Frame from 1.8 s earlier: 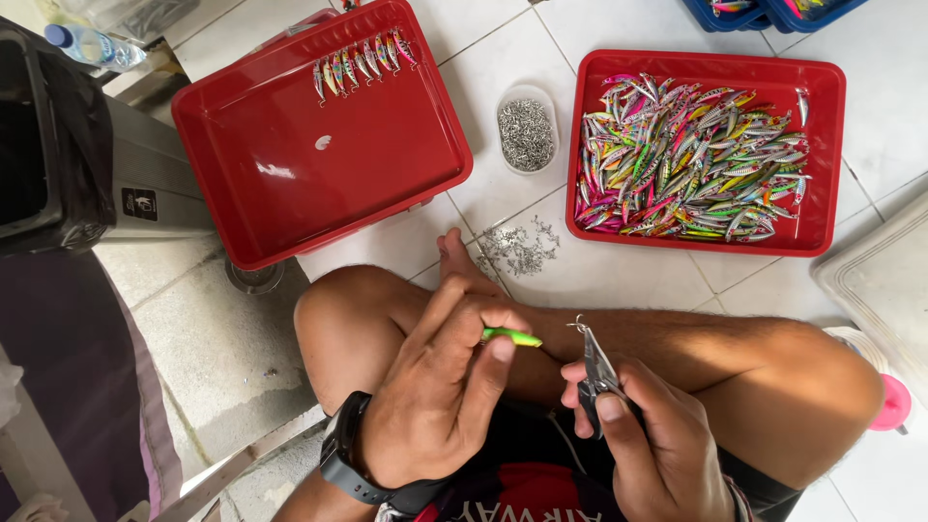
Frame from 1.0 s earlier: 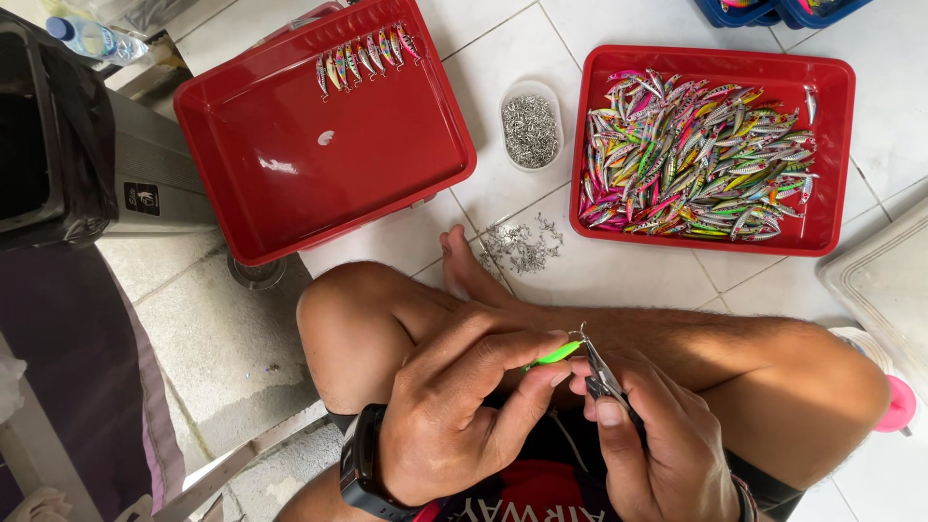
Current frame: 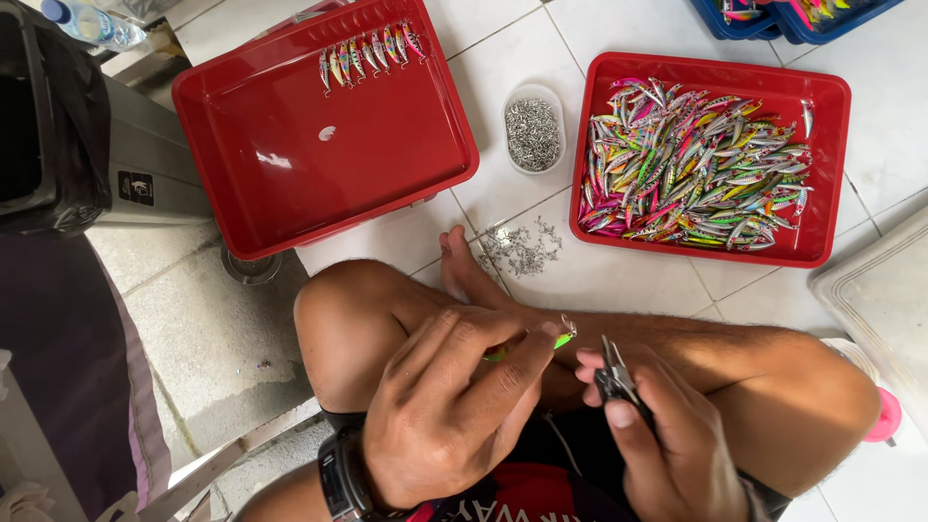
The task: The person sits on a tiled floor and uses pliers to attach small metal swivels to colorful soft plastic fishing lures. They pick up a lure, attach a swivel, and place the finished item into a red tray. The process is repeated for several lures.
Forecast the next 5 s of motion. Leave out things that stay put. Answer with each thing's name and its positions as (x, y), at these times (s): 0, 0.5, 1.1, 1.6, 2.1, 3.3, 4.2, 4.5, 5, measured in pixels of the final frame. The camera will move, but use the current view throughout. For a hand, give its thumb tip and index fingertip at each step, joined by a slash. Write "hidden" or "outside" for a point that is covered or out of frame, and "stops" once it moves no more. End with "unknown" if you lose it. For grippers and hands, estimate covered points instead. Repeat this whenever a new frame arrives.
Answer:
black-handled metal pliers: (616, 383) (614, 388) (616, 390) (613, 398) (588, 386) (564, 382) (534, 358) (560, 323) (582, 330)
green and yellow fishing lure: (534, 347) (552, 352) (559, 348) (552, 352) (523, 346) (483, 345) (458, 315) (316, 180) (306, 153)
small metal hook with ring: (568, 325) (559, 343) (565, 339) (561, 346) (532, 350) (503, 345) (469, 308) (376, 225) (314, 170)
left hand: (534, 350)/(554, 332) (528, 381)/(547, 349) (534, 377)/(551, 347) (519, 387)/(540, 350) (500, 361)/(505, 345) (440, 357)/(465, 342) (412, 319)/(448, 305) (316, 180)/(327, 164) (308, 154)/(289, 143)
right hand: (620, 404)/(587, 359) (621, 412)/(589, 360) (627, 402)/(591, 428) (612, 410)/(594, 447) (588, 392)/(585, 440) (564, 399)/(552, 414) (540, 364)/(513, 399) (567, 330)/(533, 339) (587, 336)/(561, 337)

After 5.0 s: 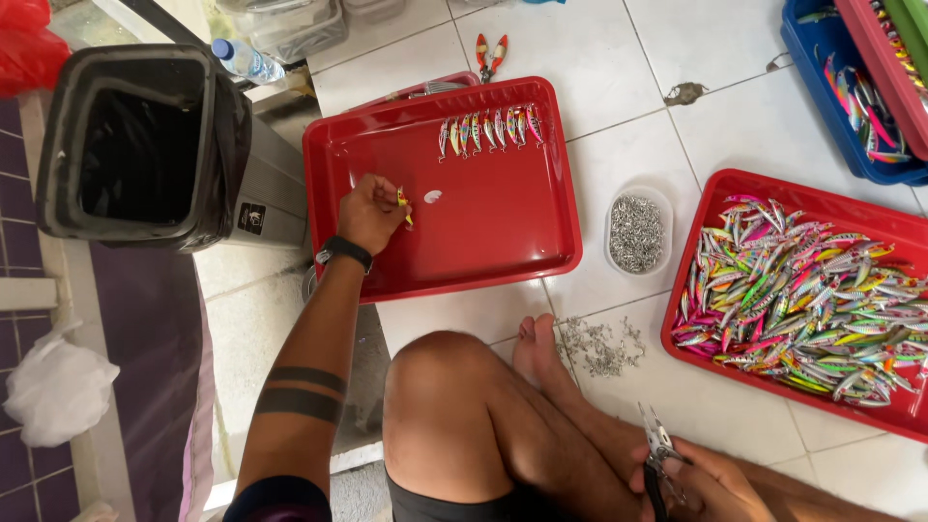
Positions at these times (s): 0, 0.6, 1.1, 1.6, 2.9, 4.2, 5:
black-handled metal pliers: (660, 454) (665, 438) (668, 445) (741, 495) outside outside outside
green and yellow fishing lure: (405, 206) (418, 146) (431, 141) (441, 142) stops
small metal hook with ring: (409, 223) (419, 166) (433, 162) (445, 162) stops
left hand: (407, 208)/(394, 196) (419, 143)/(415, 139) (428, 142)/(428, 131) (620, 286)/(626, 292) (617, 317)/(611, 313) outside outside
right hand: (665, 464)/(633, 454) (665, 450)/(635, 442) (668, 458)/(639, 447) (737, 504)/(702, 483) outside outside outside

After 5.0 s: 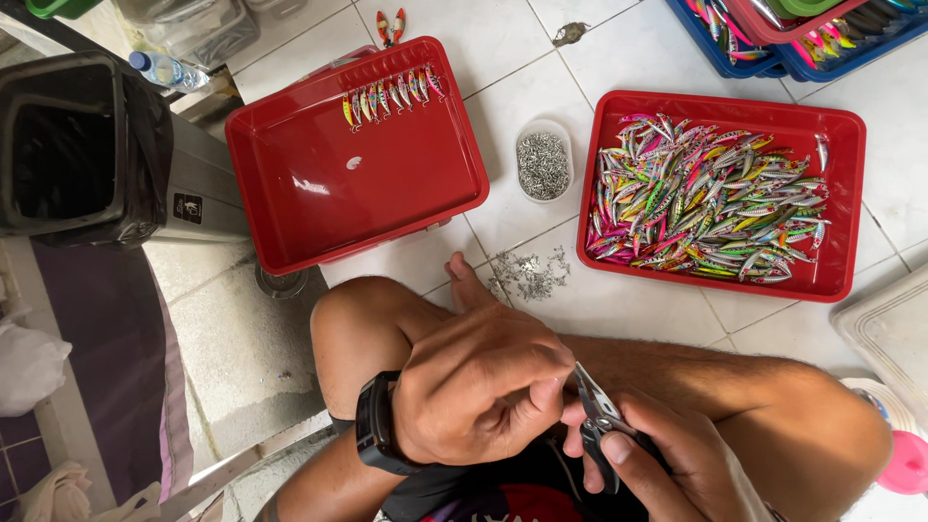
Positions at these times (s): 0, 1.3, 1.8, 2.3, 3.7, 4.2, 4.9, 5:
black-handled metal pliers: (602, 415) (627, 414) (708, 395) (727, 344) (618, 378) (628, 407) (620, 430) (622, 434)
silver and red fishing lure: hidden hidden hidden hidden (590, 331) (577, 339) (573, 378) (571, 379)
small metal hook with ring: (571, 365) (601, 350) (694, 340) (733, 296) (602, 320) (588, 342) (567, 388) (563, 383)
left hand: (556, 382)/(558, 362) (581, 360)/(593, 341) (627, 183)/(627, 184) (638, 177)/(636, 175) (591, 341)/(586, 331) (569, 345)/(574, 325) (553, 371)/(581, 359) (551, 371)/(577, 361)
right hand: (608, 445)/(565, 424) (633, 433)/(593, 434) (704, 409)/(669, 407) (728, 349)/(688, 347) (617, 396)/(623, 413) (635, 428)/(589, 404) (626, 452)/(593, 467) (618, 448)/(608, 495)

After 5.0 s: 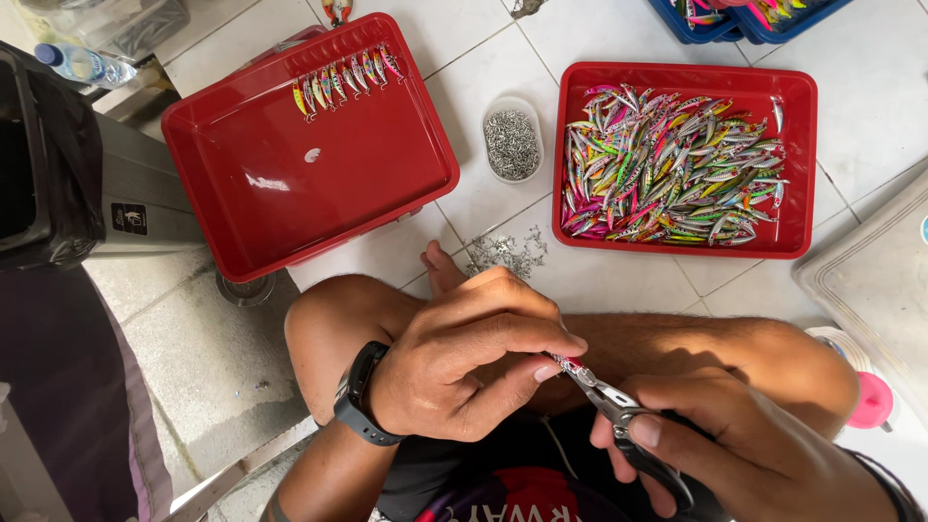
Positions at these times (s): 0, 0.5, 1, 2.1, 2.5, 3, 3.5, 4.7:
black-handled metal pliers: (621, 410) (622, 421) (597, 411) (581, 356) (551, 368) (544, 364) (535, 226) (569, 273)
silver and red fishing lure: (570, 364) (549, 369) (526, 359) (488, 336) (488, 330) (493, 335) (407, 285) (399, 283)
small metal hook with ring: (560, 367) (559, 365) (538, 363) (498, 323) (496, 327) (494, 333) hidden (399, 333)
left hand: (548, 357)/(575, 345) (548, 409)/(559, 385) (517, 399)/(536, 377) (481, 338)/(484, 324) (479, 332)/(485, 319) (484, 335)/(489, 321) (395, 267)/(386, 244) (397, 291)/(413, 262)
right hand: (619, 426)/(611, 472) (630, 435)/(608, 480) (596, 422)/(591, 475) (590, 368)/(555, 386) (549, 378)/(533, 405) (545, 372)/(522, 400) (541, 233)/(544, 232) (496, 311)/(516, 289)

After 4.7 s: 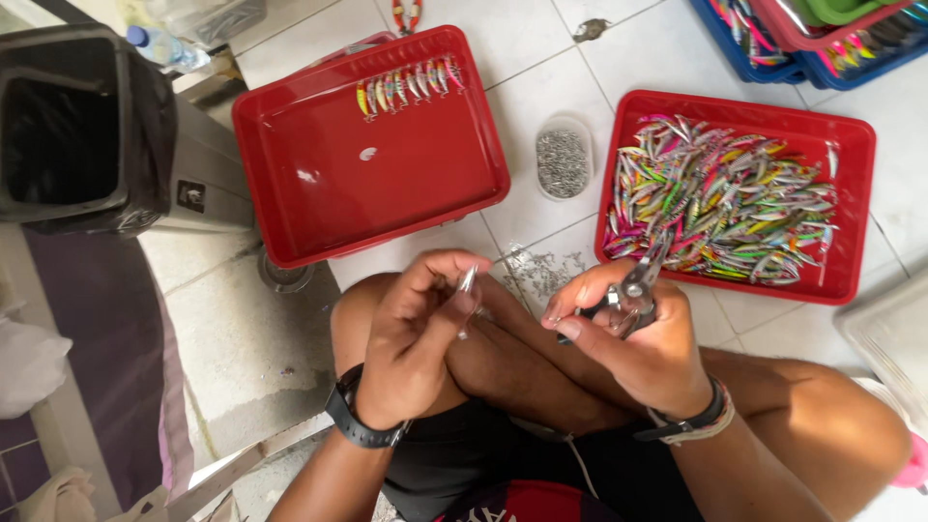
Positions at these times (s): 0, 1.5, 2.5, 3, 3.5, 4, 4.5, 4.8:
black-handled metal pliers: (634, 293) (622, 445) (641, 443) (656, 415) (655, 408) (646, 399) (655, 407) (670, 429)
silver and red fishing lure: (467, 284) (522, 425) (548, 453) (579, 393) (613, 391) (610, 387) (610, 357) (609, 380)
small metal hook with ring: (555, 320) (600, 390) (606, 388) (628, 362) (626, 366) (617, 354) (621, 347) (623, 377)
left hand: (466, 292)/(482, 266) (585, 390)/(583, 388) (600, 405)/(602, 399) (584, 401)/(613, 341) (615, 402)/(619, 376) (607, 400)/(607, 383) (588, 371)/(599, 356) (573, 411)/(604, 382)
right hand: (555, 322)/(577, 303) (644, 472)/(576, 466) (658, 466)/(627, 494) (694, 466)/(642, 439) (662, 424)/(615, 382) (654, 414)/(635, 396) (661, 435)/(624, 399) (673, 446)/(627, 396)

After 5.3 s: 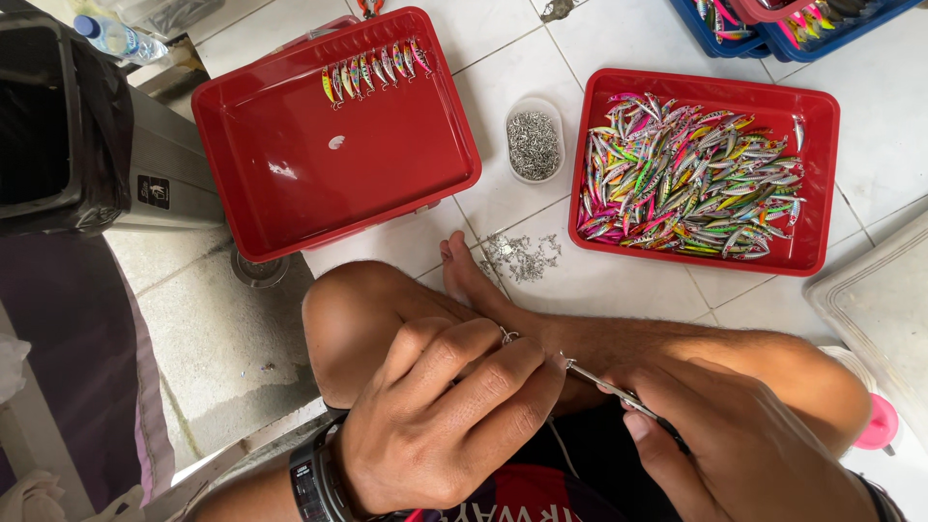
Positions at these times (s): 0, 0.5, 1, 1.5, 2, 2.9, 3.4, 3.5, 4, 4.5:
black-handled metal pliers: (629, 400) (624, 392) (612, 390) (594, 373) (531, 329) (558, 318) (564, 319) (565, 319) (596, 324) (703, 346)
silver and red fishing lure: (539, 352) (537, 343) (543, 350) (506, 317) (444, 275) (290, 129) (309, 93) (311, 89) (324, 87) (324, 87)
small metal hook with ring: (509, 335) (509, 333) (497, 318) (487, 304) hidden hidden hidden hidden hidden hidden
small metal hook with ring: (566, 361) (559, 351) (554, 344) (535, 335) (476, 289) (313, 160) (323, 129) (324, 127) (329, 117) (336, 104)
left hand: (540, 385)/(551, 372) (530, 379)/(547, 365) (504, 356)/(537, 338) (486, 353)/(516, 336) (428, 278)/(458, 272) (303, 140)/(284, 134) (312, 99)/(309, 96) (311, 97)/(310, 93) (299, 90)/(301, 79) (524, 227)/(533, 229)
right hand: (628, 417)/(617, 406) (625, 415)/(601, 383) (615, 399)/(611, 425) (594, 376)/(595, 432) (537, 334)/(514, 372) (562, 326)/(538, 335) (567, 330)/(543, 335) (569, 332)/(545, 336) (599, 338)/(573, 337) (698, 361)/(663, 356)

